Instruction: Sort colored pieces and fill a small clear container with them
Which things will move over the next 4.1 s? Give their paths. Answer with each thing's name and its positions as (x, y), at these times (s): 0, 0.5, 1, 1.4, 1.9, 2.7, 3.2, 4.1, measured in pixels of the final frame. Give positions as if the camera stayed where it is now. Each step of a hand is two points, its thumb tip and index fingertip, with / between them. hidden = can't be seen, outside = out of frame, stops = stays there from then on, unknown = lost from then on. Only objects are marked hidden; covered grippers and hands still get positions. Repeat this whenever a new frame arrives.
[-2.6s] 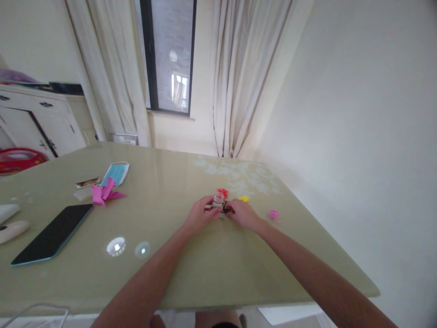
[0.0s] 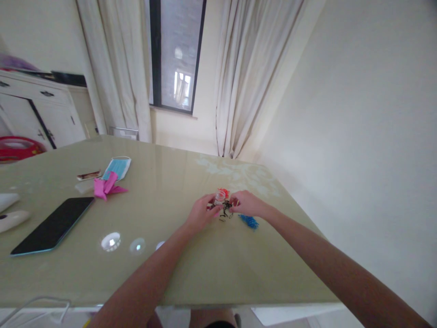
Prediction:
small clear bottle: (218, 201) (218, 202) (219, 202) (219, 201) (218, 202) (230, 206) (246, 200) (242, 204)
left hand: (222, 206)/(222, 200) (221, 207)/(221, 200) (221, 207)/(221, 200) (222, 207)/(221, 200) (221, 207)/(221, 200) (228, 219)/(224, 208) (230, 218)/(233, 208) (220, 213)/(220, 211)
right hand: (230, 211)/(231, 207) (225, 217)/(221, 217) (227, 214)/(224, 213) (224, 193)/(223, 193) (222, 195)/(219, 198) (232, 203)/(232, 198) (249, 193)/(250, 190) (245, 196)/(246, 193)

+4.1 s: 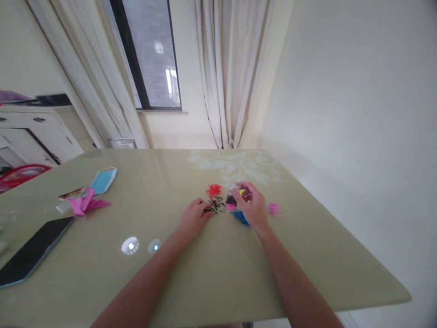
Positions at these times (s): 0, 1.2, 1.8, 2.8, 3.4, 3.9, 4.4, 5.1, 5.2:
small clear bottle: (232, 200) (219, 207) (219, 206) (219, 205) (230, 199) stops
bunch of black pieces: (216, 205) (214, 195) (216, 194) (216, 195) (217, 204) (217, 208) stops
left hand: (211, 211)/(213, 209) (208, 195)/(210, 195) (212, 195)/(213, 197) (215, 189)/(219, 193) (217, 214)/(215, 199) (215, 211)/(212, 213) (209, 204)/(210, 207) (211, 200)/(214, 201) (212, 200)/(213, 202)
right hand: (233, 190)/(236, 186) (215, 205)/(217, 198) (216, 204)/(216, 197) (216, 204)/(216, 196) (230, 191)/(232, 186) (231, 190)/(233, 185) stops

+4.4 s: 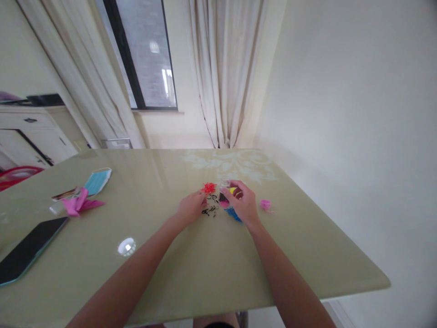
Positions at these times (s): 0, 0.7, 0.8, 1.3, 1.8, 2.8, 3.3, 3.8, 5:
small clear bottle: (224, 195) (226, 194) (226, 195) (226, 195) (226, 195) (226, 194) (217, 201) (216, 202) (222, 197)
left hand: (204, 203)/(205, 205) (207, 199)/(209, 200) (207, 199)/(209, 201) (204, 204)/(205, 208) (199, 198)/(200, 201) (212, 204)/(214, 206) (203, 183)/(202, 183) (210, 188)/(217, 195) (207, 210)/(210, 205)
right hand: (223, 188)/(227, 183) (226, 186)/(229, 182) (226, 187)/(229, 183) (226, 187)/(228, 183) (225, 187)/(229, 184) (227, 186)/(230, 183) (214, 197)/(216, 191) (214, 199)/(215, 193) (220, 191)/(223, 186)

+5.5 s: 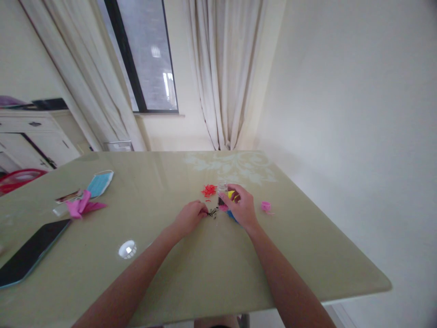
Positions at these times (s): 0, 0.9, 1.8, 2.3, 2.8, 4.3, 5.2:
small clear bottle: (223, 199) (220, 201) (227, 196) (226, 195) (227, 194) (211, 202) (207, 202)
left hand: (204, 213)/(207, 215) (212, 190)/(218, 193) (213, 212)/(214, 204) (217, 210)/(222, 208) (212, 203)/(213, 208) (213, 202)/(215, 190) (208, 208)/(209, 201)
right hand: (222, 193)/(224, 188) (217, 198)/(218, 193) (226, 188)/(229, 184) (227, 188)/(229, 184) (227, 189)/(230, 184) (209, 204)/(210, 194) (222, 197)/(220, 199)

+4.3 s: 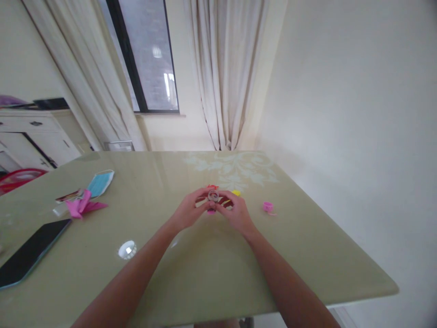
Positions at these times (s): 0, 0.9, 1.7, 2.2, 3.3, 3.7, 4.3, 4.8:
small clear bottle: (212, 202) (208, 202) (209, 203) (204, 200) (198, 198) (198, 196) (199, 199) (199, 199)
left hand: (215, 203)/(216, 191) (209, 208)/(211, 202) (212, 210)/(212, 201) (208, 206)/(205, 199) (202, 205)/(200, 198) stops
right hand: (210, 204)/(211, 195) (223, 197)/(222, 199) (231, 188)/(227, 186) (242, 188)/(241, 187) (214, 194)/(210, 189) (214, 192)/(210, 192) (213, 186)/(209, 188) (215, 183)/(213, 186)

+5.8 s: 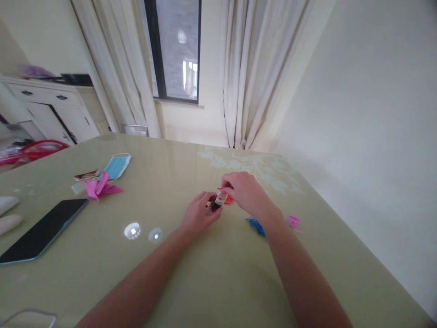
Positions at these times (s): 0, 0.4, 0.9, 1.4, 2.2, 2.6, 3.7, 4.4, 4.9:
small clear bottle: (218, 201) (218, 200) (213, 197) (214, 197) (215, 197) (215, 199) (213, 197) stops
right hand: (225, 188)/(223, 191) (222, 185)/(221, 188) (233, 191)/(232, 185) (235, 196)/(232, 196) (226, 185)/(220, 187) (223, 187)/(222, 190) (234, 184)/(230, 185) (237, 205)/(232, 205) (228, 226)/(225, 227)

